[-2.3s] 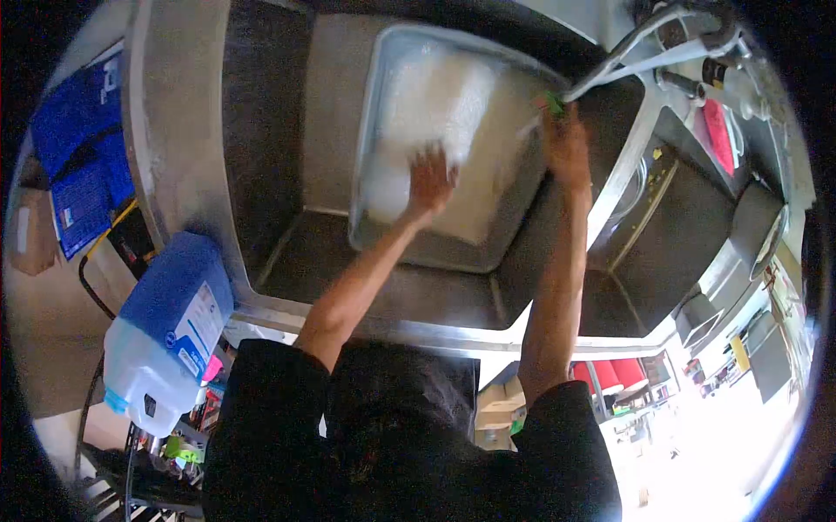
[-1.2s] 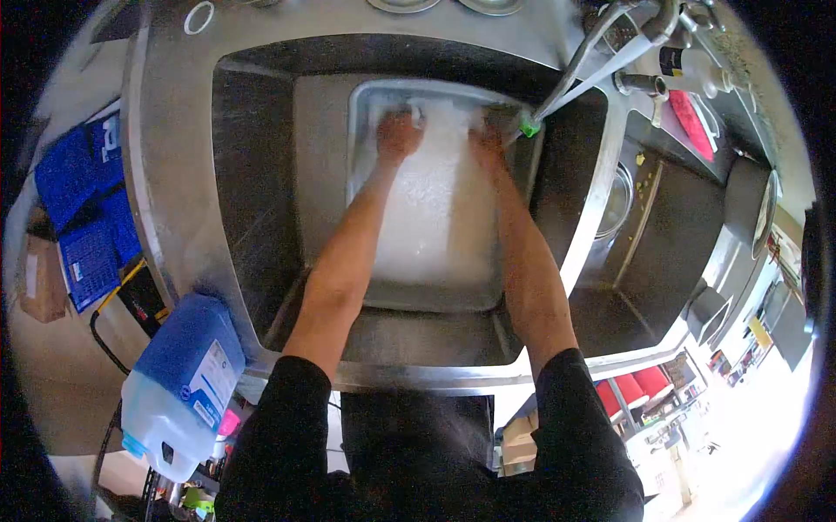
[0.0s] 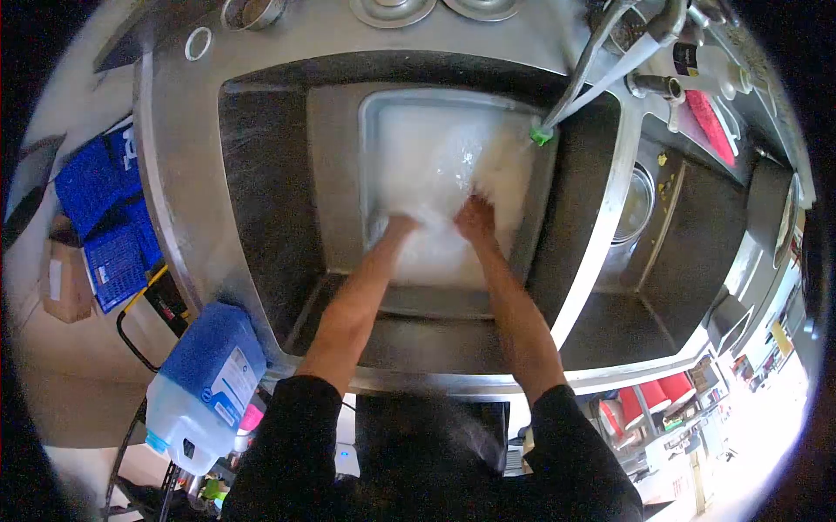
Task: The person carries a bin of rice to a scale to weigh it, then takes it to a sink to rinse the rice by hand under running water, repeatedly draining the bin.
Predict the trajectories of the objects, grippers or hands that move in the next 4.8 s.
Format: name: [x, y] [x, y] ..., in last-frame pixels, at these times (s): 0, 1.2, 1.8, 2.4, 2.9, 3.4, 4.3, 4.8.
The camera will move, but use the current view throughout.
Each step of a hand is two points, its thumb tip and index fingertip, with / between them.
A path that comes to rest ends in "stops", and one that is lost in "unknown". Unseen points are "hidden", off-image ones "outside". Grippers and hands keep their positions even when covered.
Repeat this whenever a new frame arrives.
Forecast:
metal faucet handle: [712, 16] [712, 16] [712, 16] [712, 16] [710, 23] [708, 30] [700, 11] [697, 4]
left hand: [433, 209]/[426, 194] [434, 244]/[418, 231] [439, 220]/[430, 204] [514, 219]/[501, 152] unknown
right hand: [475, 203]/[477, 197] [473, 251]/[477, 231] [452, 232]/[458, 204] [646, 139]/[669, 124] unknown

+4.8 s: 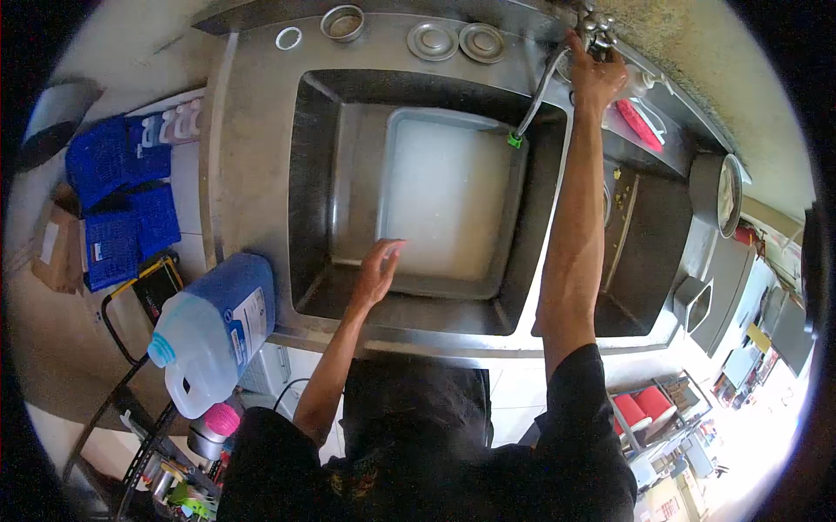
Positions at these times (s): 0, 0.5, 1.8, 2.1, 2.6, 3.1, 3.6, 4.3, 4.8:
left hand: [400, 252]/[402, 243] [396, 244]/[396, 231] [430, 203]/[426, 188] [435, 171]/[426, 164] [413, 219]/[408, 218] [441, 220]/[430, 205] [433, 221]/[428, 200] [453, 221]/[454, 207] [378, 191]/[369, 165]
right hand: [565, 34]/[598, 49] [514, 114]/[536, 115] [450, 223]/[459, 209] [465, 203]/[470, 191] [476, 227]/[480, 219] [460, 231]/[466, 216] [453, 217]/[469, 200] [478, 222]/[480, 208] [491, 212]/[501, 206]

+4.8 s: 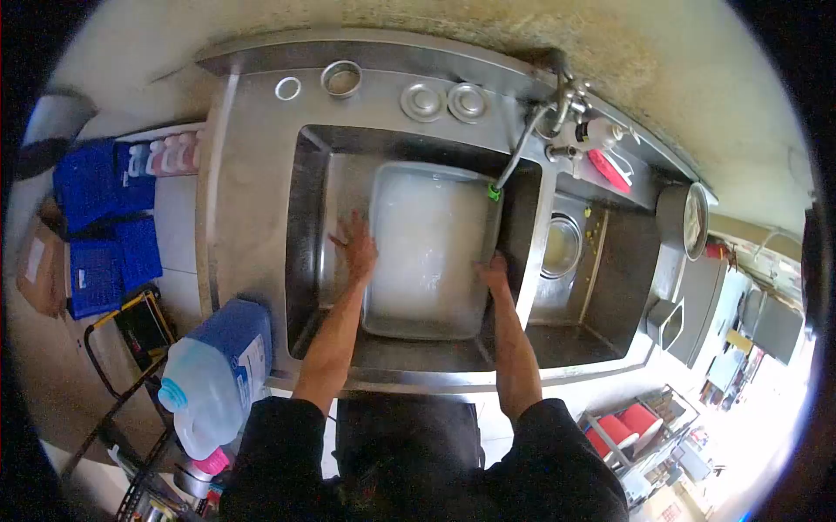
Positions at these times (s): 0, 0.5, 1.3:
gray plastic bin of rice: [428, 251] [407, 245] [390, 246]
left hand: [366, 241]/[358, 217] [345, 236]/[333, 220] [321, 226]/[328, 227]
right hand: [471, 259]/[479, 252] [463, 264]/[470, 256] [447, 265]/[453, 264]

